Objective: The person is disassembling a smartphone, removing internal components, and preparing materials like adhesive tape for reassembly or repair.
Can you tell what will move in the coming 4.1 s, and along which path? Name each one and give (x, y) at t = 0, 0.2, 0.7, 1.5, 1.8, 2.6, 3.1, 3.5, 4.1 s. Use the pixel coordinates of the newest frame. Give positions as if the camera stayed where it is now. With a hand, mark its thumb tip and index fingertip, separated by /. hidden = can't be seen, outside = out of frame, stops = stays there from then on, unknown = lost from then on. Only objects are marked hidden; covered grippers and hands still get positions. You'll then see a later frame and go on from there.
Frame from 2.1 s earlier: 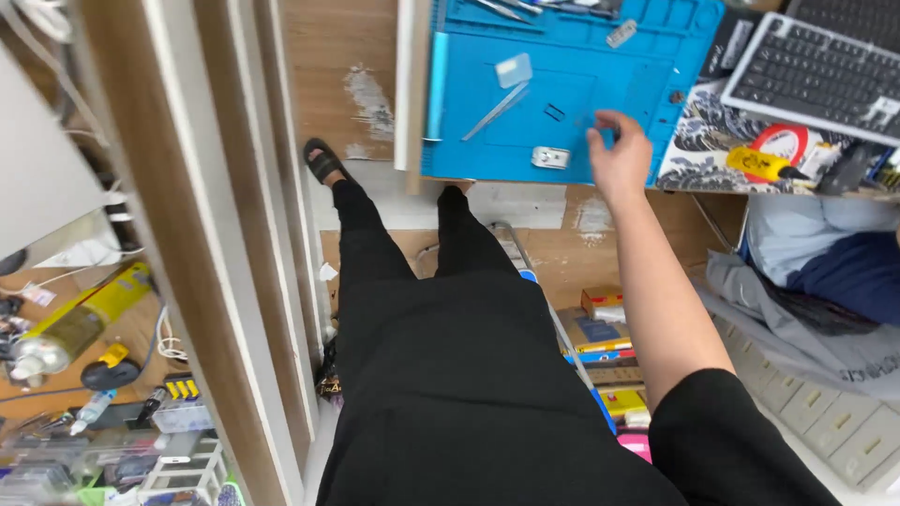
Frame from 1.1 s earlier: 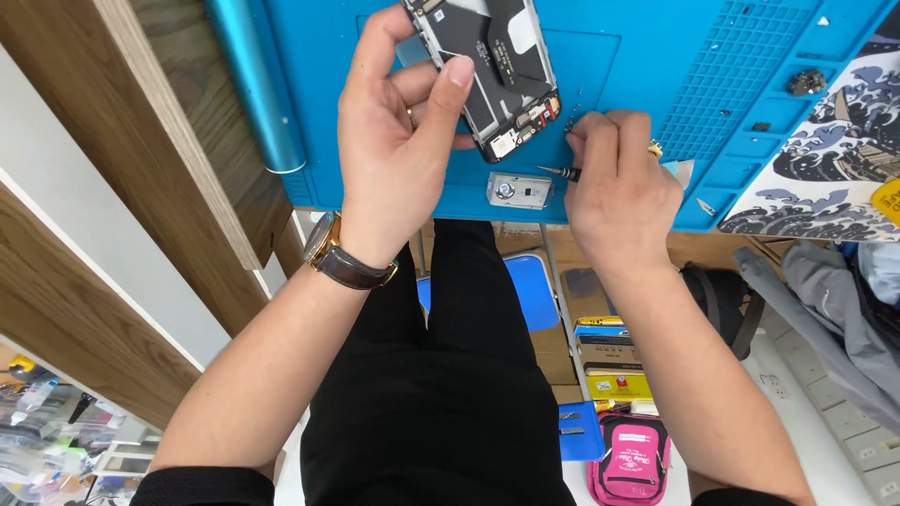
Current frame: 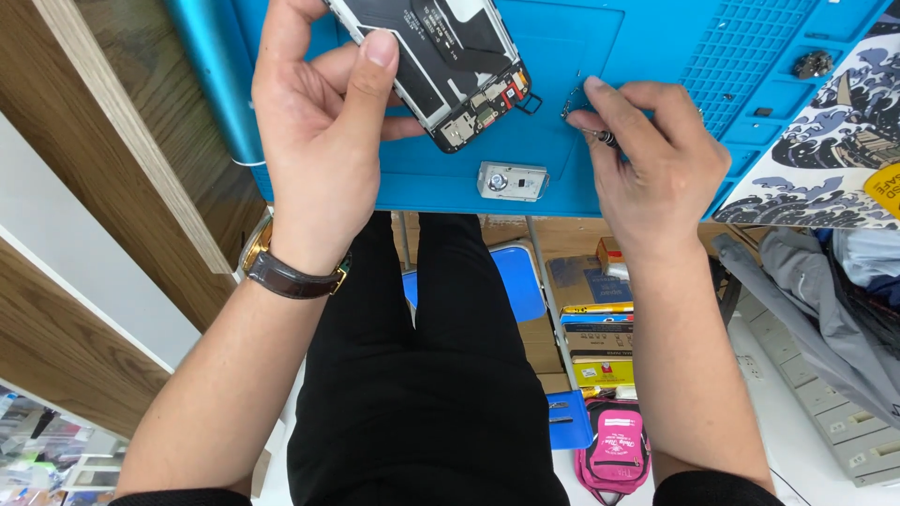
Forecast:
opened smartphone with exposed internals: (422, 31) (423, 33) outside (515, 34) (510, 31) outside outside outside outside
black precision screwdriver: (607, 138) (597, 133) (584, 137) (623, 222) (682, 224) (631, 155) (592, 167) (571, 141) (632, 167)
left hand: (386, 48)/(356, 15) (392, 46)/(368, 13) (339, 1)/outside (489, 67)/(473, 21) (472, 56)/(456, 4) (406, 28)/outside (420, 54)/(381, 12) (432, 28)/outside (489, 29)/outside
right hand: (580, 108)/(590, 87) (567, 117)/(582, 71) (604, 111)/(575, 106) (560, 176)/(558, 157) (585, 200)/(605, 174) (589, 116)/(604, 86) (578, 114)/(578, 113) (592, 101)/(589, 122) (576, 127)/(577, 126)

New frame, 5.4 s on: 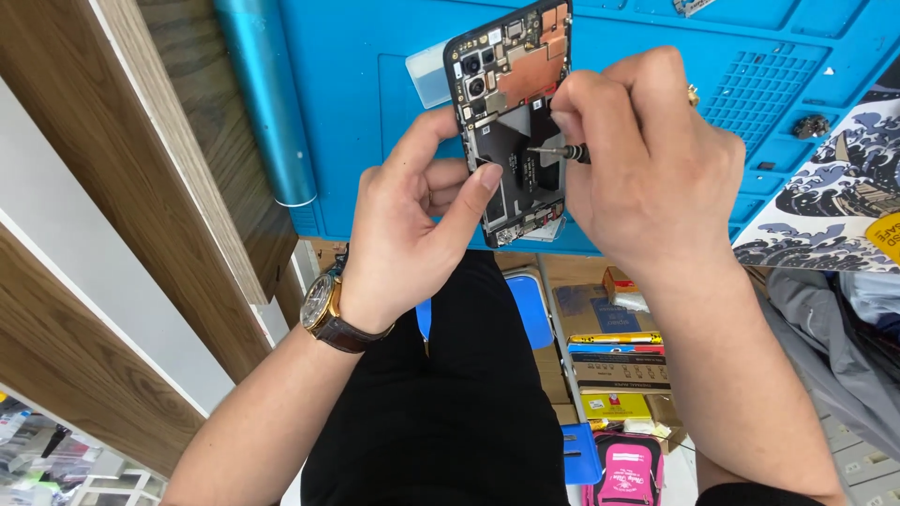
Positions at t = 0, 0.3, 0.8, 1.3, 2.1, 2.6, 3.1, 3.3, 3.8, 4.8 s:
opened smartphone with exposed internals: (513, 124) (507, 117) (393, 74) (412, 82) (487, 99) (419, 98) (456, 184) (344, 385) outside outside
black precision screwdriver: (572, 152) (595, 276) (665, 207) (603, 182) (651, 246) (609, 188) (729, 313) (708, 358) (544, 239) (398, 426)
left hand: (494, 171)/(488, 126) (487, 155)/(477, 101) (371, 102)/(338, 53) (384, 110)/(360, 72) (450, 133)/(436, 80) (400, 138)/(388, 92) (426, 253)/(416, 195) (267, 493)/(275, 413) outside outside
right hand: (616, 117)/(578, 115) (557, 224)/(551, 220) (617, 166)/(626, 159) (588, 160)/(584, 158) (590, 200)/(588, 195) (569, 163)/(581, 167) (673, 260)/(662, 250) (657, 315)/(654, 309) (523, 259)/(541, 245) (374, 419)/(403, 432)

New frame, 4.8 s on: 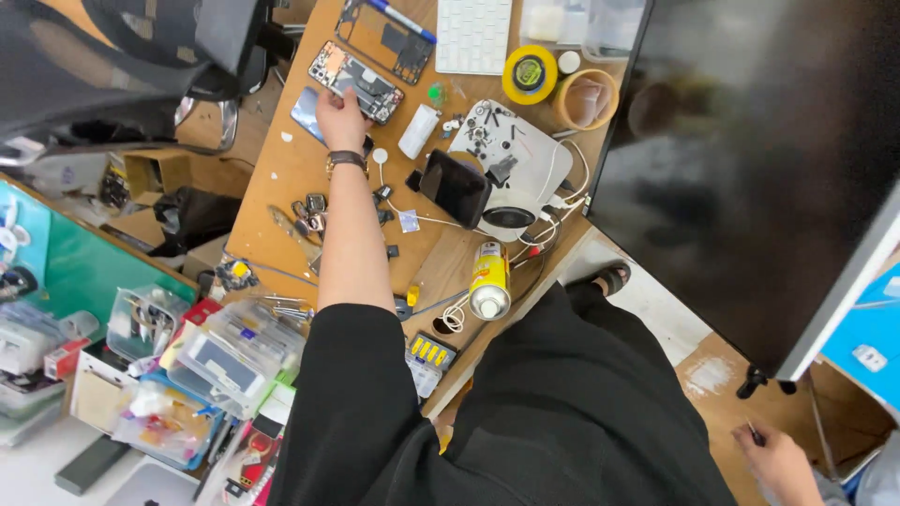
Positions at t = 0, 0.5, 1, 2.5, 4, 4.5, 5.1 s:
black precision screwdriver: (757, 436) (723, 439) (893, 428) outside hidden (323, 133) (640, 379)
small silver rectangular block: (869, 357) (869, 357) (869, 357) (886, 361) (443, 456) (455, 479) (298, 186)
small light-blue square piece: outside outside outside outside hidden (322, 163) (322, 163)
left hand: (347, 88)/(334, 88) (383, 47)/(389, 33) outside/(855, 288) (872, 367)/(881, 355) (444, 441)/(460, 440) (441, 475)/(469, 461) (310, 185)/(291, 179)
right hand: (737, 426)/(739, 445) (716, 431)/(710, 434) (891, 416)/(878, 411) outside unknown

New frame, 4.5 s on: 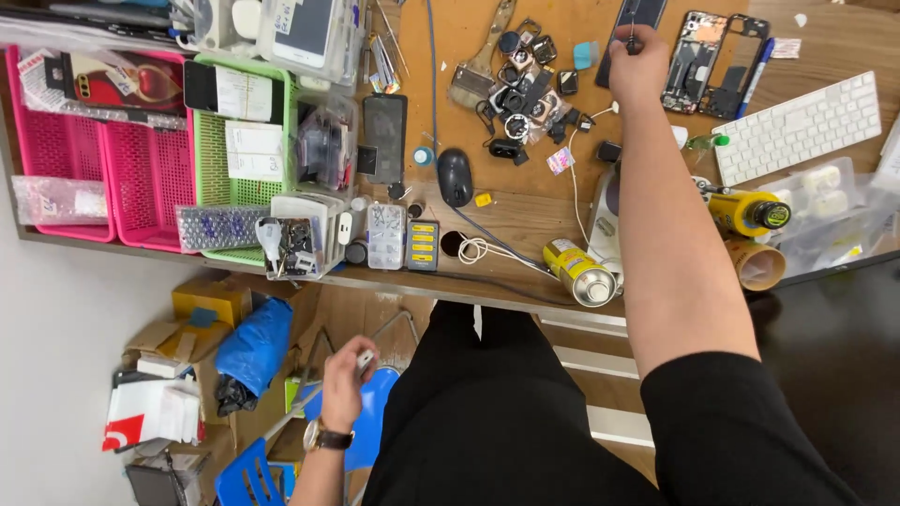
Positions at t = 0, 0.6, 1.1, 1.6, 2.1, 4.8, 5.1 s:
black precision screwdriver: (633, 42) (597, 443) outside outside outside outside outside
small silver rectangular block: (364, 361) (569, 31) (571, 19) hidden hidden hidden hidden
metal tweezers: (622, 485) (622, 485) (622, 485) (622, 485) hidden outside outside
pair of gray metal screwdrivers: (681, 490) (681, 490) (681, 490) (681, 490) (681, 490) hidden outside
left hand: (353, 344)/(381, 359) (567, 43)/(564, 16) unknown
right hand: (620, 42)/(617, 33) (582, 422)/(582, 412) outside outside/(629, 503) outside outside outside

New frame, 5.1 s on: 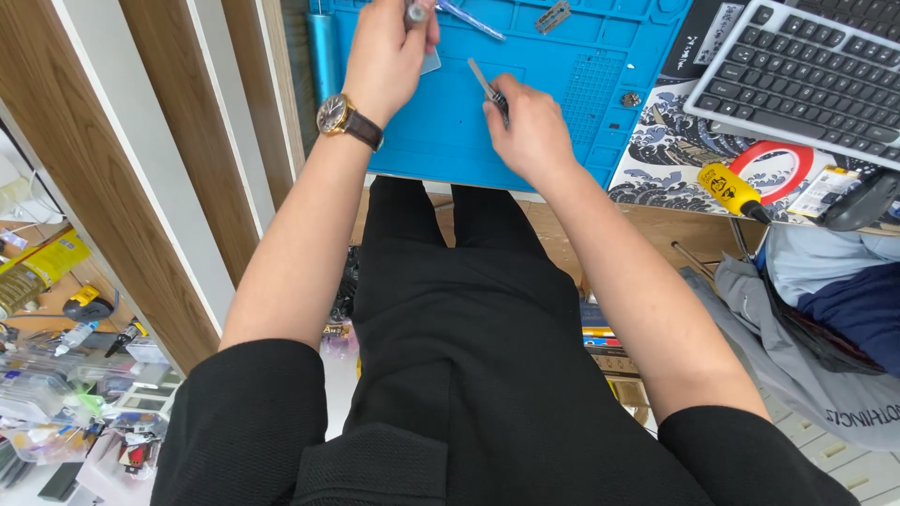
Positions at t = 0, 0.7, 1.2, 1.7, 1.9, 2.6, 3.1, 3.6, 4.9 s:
black precision screwdriver: (502, 107) (488, 99) (475, 93) (449, 121) (417, 122) hidden hidden hidden hidden
metal tweezers: (484, 83) (468, 84) (454, 85) (402, 73) (388, 60) (245, 248) (281, 356) (229, 406) hidden
pair of gray metal screwdrivers: (416, 13) (407, 95) (428, 80) (418, 127) (408, 119) (244, 270) (286, 370) (236, 417) (3, 273)
teal cylindrical tool with metal rod: (323, 56) (323, 56) (323, 56) (323, 56) (323, 56) (335, 81) (375, 141) (31, 402) (34, 329)
left hand: (418, 14)/(431, 15) (414, 83)/(428, 75) (431, 59)/(468, 49) (415, 77)/(434, 105) (384, 68)/(426, 95) (260, 250)/(264, 282) (290, 350)/(304, 371) (232, 404)/(243, 424) outside

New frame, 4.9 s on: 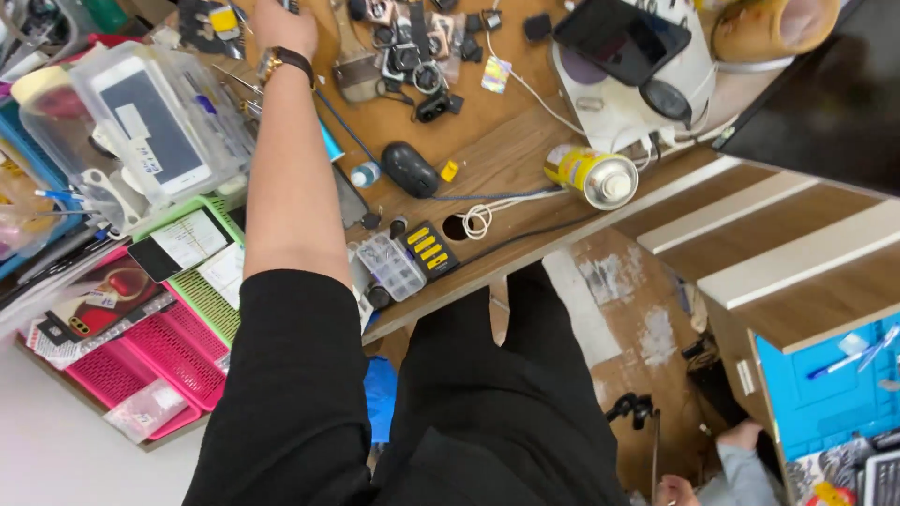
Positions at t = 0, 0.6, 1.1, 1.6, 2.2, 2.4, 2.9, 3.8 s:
green precision screwdriver: outside outside outside outside (832, 364) (841, 374) (815, 377) (816, 373)
blue and white pen: (872, 353) (872, 353) (872, 353) (872, 353) (872, 353) (872, 353) (846, 301) (890, 248)
blue and white pen: (840, 364) (840, 364) (840, 364) (840, 364) (840, 364) (844, 352) (857, 315) outside

